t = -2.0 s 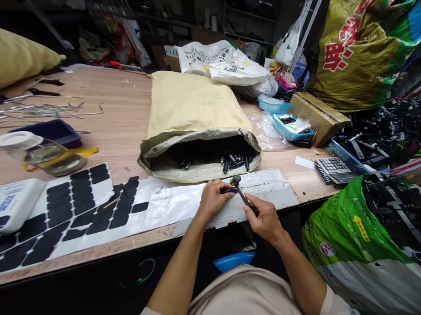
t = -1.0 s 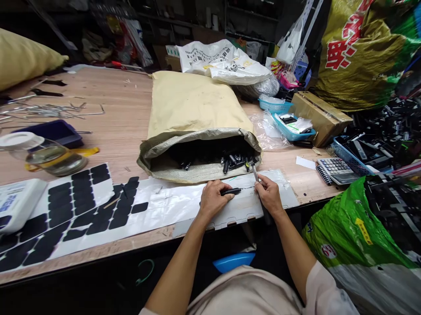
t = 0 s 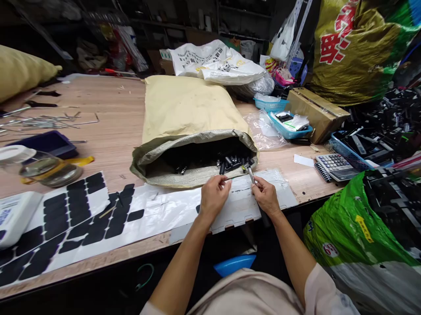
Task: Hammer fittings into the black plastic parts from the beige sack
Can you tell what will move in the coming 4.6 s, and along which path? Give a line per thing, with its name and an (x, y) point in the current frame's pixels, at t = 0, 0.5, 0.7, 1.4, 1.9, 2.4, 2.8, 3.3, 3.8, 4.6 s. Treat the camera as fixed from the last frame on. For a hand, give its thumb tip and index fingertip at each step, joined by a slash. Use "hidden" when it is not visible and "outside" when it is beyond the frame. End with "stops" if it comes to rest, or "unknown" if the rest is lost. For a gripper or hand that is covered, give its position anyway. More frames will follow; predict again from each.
small hammer: (257, 191) (256, 189) (257, 191) (238, 208) (248, 197) (257, 193) (256, 193) (256, 190) (256, 189) (241, 206)
black plastic part: (224, 181) (216, 181) (228, 192) (226, 191) (229, 190) (250, 251) hidden hidden hidden hidden
black plastic part: hidden hidden hidden hidden hidden hidden hidden (235, 165) (233, 170) (221, 196)
left hand: (232, 183)/(231, 183) (216, 184)/(215, 182) (224, 193)/(225, 192) (225, 194)/(227, 191) (224, 194)/(226, 190) (243, 251)/(244, 249) (239, 260)/(242, 252) (236, 168)/(235, 170) (234, 174)/(232, 173) (225, 198)/(228, 194)
right hand: (252, 185)/(249, 178) (252, 184)/(249, 178) (254, 186)/(251, 177) (243, 215)/(236, 201) (248, 203)/(244, 191) (253, 188)/(251, 180) (253, 188)/(250, 181) (253, 188)/(251, 181) (253, 187)/(251, 180) (244, 215)/(238, 202)

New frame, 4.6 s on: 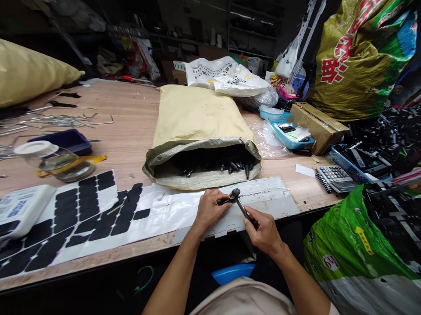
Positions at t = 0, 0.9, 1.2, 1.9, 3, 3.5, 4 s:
small hammer: (245, 211) (255, 194) (264, 196) (262, 198) (265, 197) (248, 207) (250, 209)
left hand: (229, 203)/(232, 199) (230, 203)/(232, 199) (233, 209)/(235, 204) (229, 261)/(234, 251) (234, 197)/(234, 194) stops
right hand: (248, 220)/(243, 206) (255, 203)/(252, 191) (260, 190)/(257, 184) (259, 193)/(257, 185) (262, 191)/(260, 184) (250, 216)/(245, 202) (251, 217)/(246, 203)

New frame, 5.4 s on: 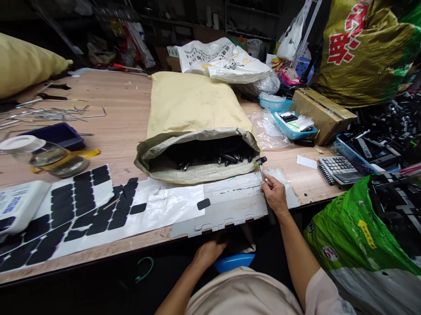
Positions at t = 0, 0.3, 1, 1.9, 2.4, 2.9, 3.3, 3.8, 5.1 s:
small hammer: (266, 187) (265, 187) (264, 187) (247, 203) (238, 212) (248, 201) (264, 189) (261, 191) (260, 190)
black plastic part: hidden hidden (226, 168) (225, 195) (223, 195) (225, 195) (223, 204) hidden hidden
right hand: (261, 182)/(260, 175) (261, 182)/(259, 175) (261, 181)/(258, 174) (248, 210)/(245, 197) (242, 221)/(234, 205) (248, 208)/(244, 193) (260, 181)/(259, 174) (256, 184)/(255, 177) (257, 185)/(256, 176)

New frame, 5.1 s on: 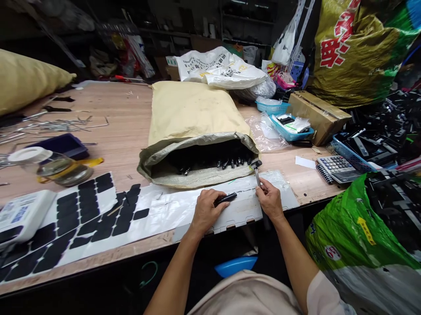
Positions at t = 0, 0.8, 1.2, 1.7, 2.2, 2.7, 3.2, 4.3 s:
small hammer: (261, 192) (239, 215) (244, 213) (268, 189) (265, 190) (263, 190) (264, 189) (250, 208)
black plastic part: (226, 199) (225, 199) (225, 200) (226, 199) (247, 261) hidden hidden hidden
left hand: (227, 202)/(226, 197) (225, 202)/(226, 200) (226, 202)/(227, 198) (228, 202)/(227, 199) (247, 263)/(247, 261) (245, 257)/(246, 251) (227, 159)/(220, 158) (232, 198)/(232, 195)
right hand: (257, 186)/(256, 178) (243, 223)/(236, 208) (247, 220)/(240, 205) (264, 180)/(263, 174) (261, 183)/(259, 177) (260, 184)/(259, 177) (260, 183)/(258, 177) (251, 216)/(247, 203)

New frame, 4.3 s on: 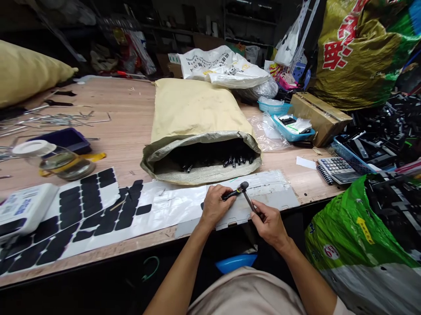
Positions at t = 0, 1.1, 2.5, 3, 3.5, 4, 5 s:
small hammer: (252, 206) (259, 190) (269, 189) (269, 188) (269, 189) (249, 204) (254, 188)
black plastic part: hidden hidden hidden (190, 158) (228, 193) stops
left hand: (233, 196)/(234, 192) (233, 195)/(235, 192) (218, 177)/(218, 175) (196, 160)/(192, 162) (230, 196)/(230, 187) (228, 195)/(228, 191) (228, 195)/(228, 193)
right hand: (253, 213)/(249, 200) (259, 197)/(256, 185) (266, 183)/(265, 176) (266, 181)/(264, 175) (266, 182)/(265, 175) (251, 211)/(247, 198) (254, 195)/(252, 184)

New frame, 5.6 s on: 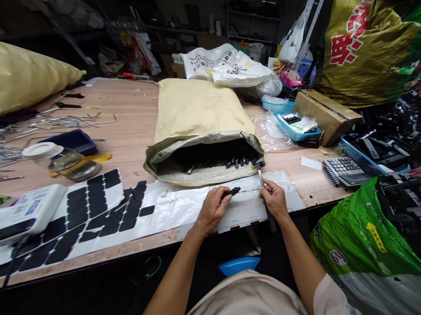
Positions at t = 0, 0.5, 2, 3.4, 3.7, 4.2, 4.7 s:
small hammer: (264, 192) (263, 193) (262, 191) (251, 212) (256, 207) (269, 193) (266, 193)
black plastic part: (191, 169) (191, 169) (210, 173) (231, 198) (233, 197) (235, 197) (234, 246)
left hand: (230, 198)/(231, 197) (245, 249)/(246, 252) (212, 176)/(211, 174) (233, 199)/(237, 195) (234, 200)/(236, 195) (235, 200)/(236, 197) (235, 248)/(237, 245)
right hand: (260, 188)/(258, 180) (259, 188)/(257, 180) (258, 188)/(255, 182) (253, 222)/(247, 205) (257, 213)/(253, 199) (267, 186)/(266, 178) (263, 188)/(262, 179)

